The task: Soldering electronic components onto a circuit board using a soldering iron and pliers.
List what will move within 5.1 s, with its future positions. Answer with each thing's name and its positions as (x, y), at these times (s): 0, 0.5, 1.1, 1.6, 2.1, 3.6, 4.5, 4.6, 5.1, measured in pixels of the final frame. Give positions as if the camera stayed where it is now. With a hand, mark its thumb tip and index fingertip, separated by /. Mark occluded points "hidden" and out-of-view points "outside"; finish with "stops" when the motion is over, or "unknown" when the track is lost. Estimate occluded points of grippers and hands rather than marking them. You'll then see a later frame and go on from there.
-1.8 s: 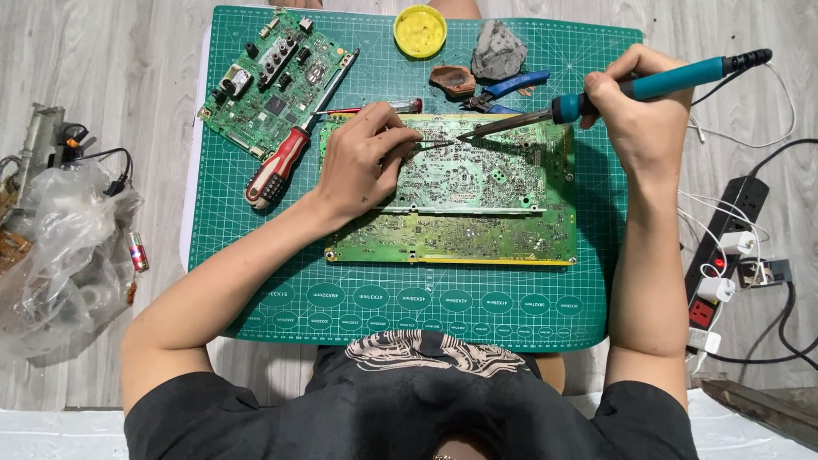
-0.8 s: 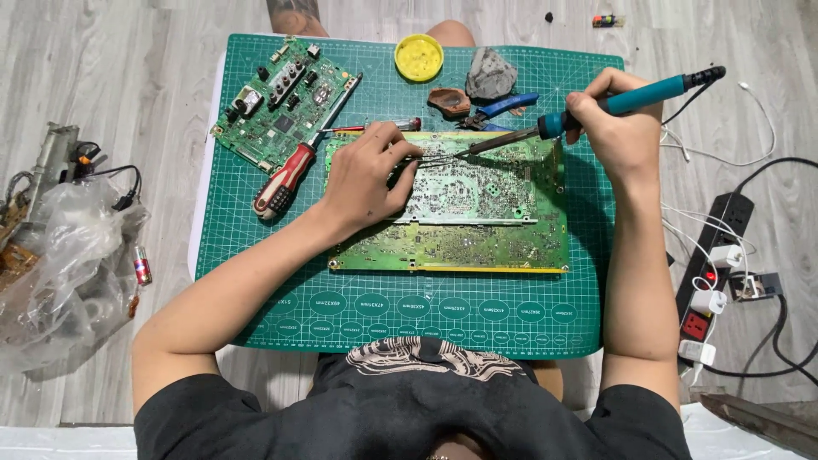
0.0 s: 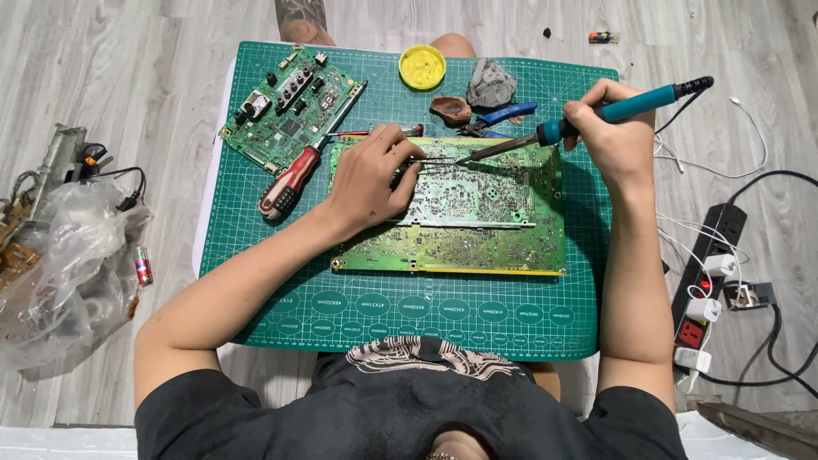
metal tweezers: (423, 161) (414, 170) (416, 179) (423, 164) (426, 164) (419, 167) (423, 172) (424, 170) (420, 162)

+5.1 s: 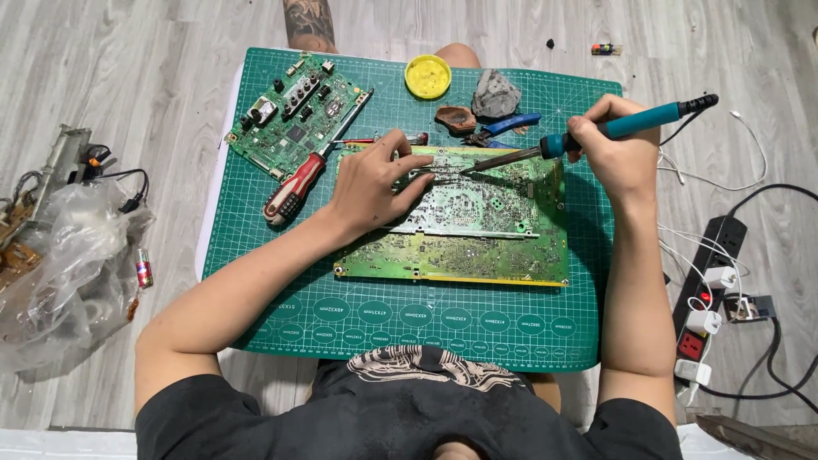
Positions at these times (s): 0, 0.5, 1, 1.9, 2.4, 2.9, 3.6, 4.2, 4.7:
left hand: (428, 173)/(429, 164) (425, 169)/(427, 161) (426, 168)/(423, 162) (425, 166)/(423, 159) (417, 164)/(413, 160) (416, 163)/(412, 162) stops
right hand: (571, 123)/(572, 132) (572, 121)/(573, 133) (570, 122)/(572, 134) (572, 118)/(573, 132) (581, 108)/(580, 131) stops

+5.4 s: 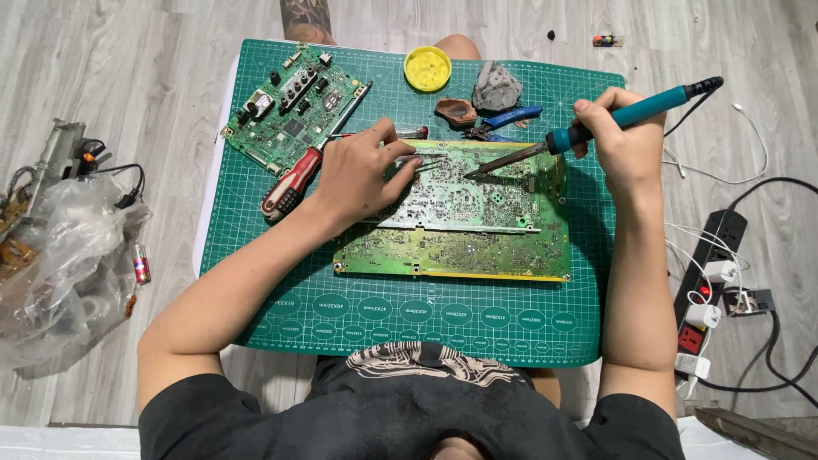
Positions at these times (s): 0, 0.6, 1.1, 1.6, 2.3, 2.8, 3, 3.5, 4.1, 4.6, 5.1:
right hand: (578, 102)/(579, 126) (581, 104)/(580, 126) (584, 106)/(582, 126) (586, 102)/(583, 125) (586, 102)/(585, 128) (585, 102)/(584, 130) (585, 102)/(587, 130) (585, 95)/(587, 124) (590, 98)/(597, 123) stops

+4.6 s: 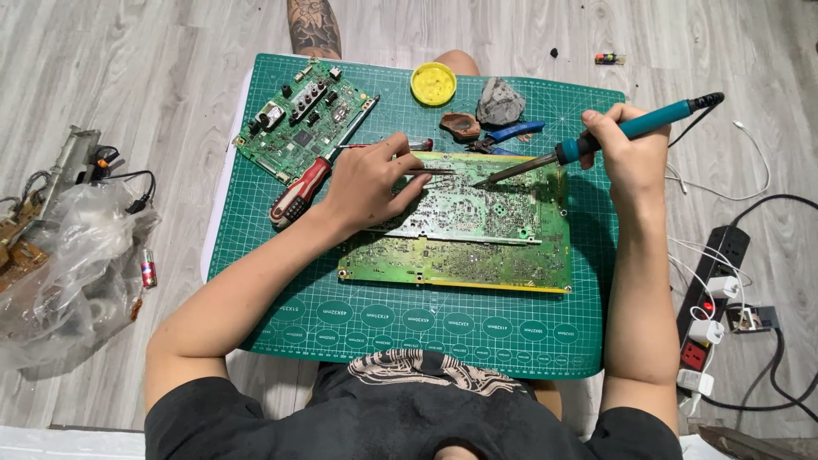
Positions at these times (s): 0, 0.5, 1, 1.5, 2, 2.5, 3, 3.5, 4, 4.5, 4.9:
teal soldering iron: (599, 141) (601, 139) (598, 139) (597, 138) (597, 136) (598, 136) (598, 136) (605, 137) (618, 134) (632, 135) (629, 134)
metal tweezers: (423, 171) (423, 171) (423, 172) (423, 171) (423, 169) (424, 174) (429, 163) (431, 176) stops
left hand: (425, 172)/(411, 169) (425, 172)/(412, 169) (425, 173)/(412, 171) (426, 171)/(413, 166) (427, 171)/(413, 166) (424, 170)/(412, 167) (424, 164)/(420, 158) (424, 176)/(427, 165) stops
right hand: (589, 115)/(598, 137) (593, 114)/(600, 135) (588, 114)/(597, 135) (586, 111)/(595, 132) (587, 112)/(595, 131) (587, 111)/(594, 133) (585, 109)/(592, 129) (601, 104)/(600, 126) (619, 100)/(612, 123) (633, 101)/(625, 118) (638, 97)/(628, 116)

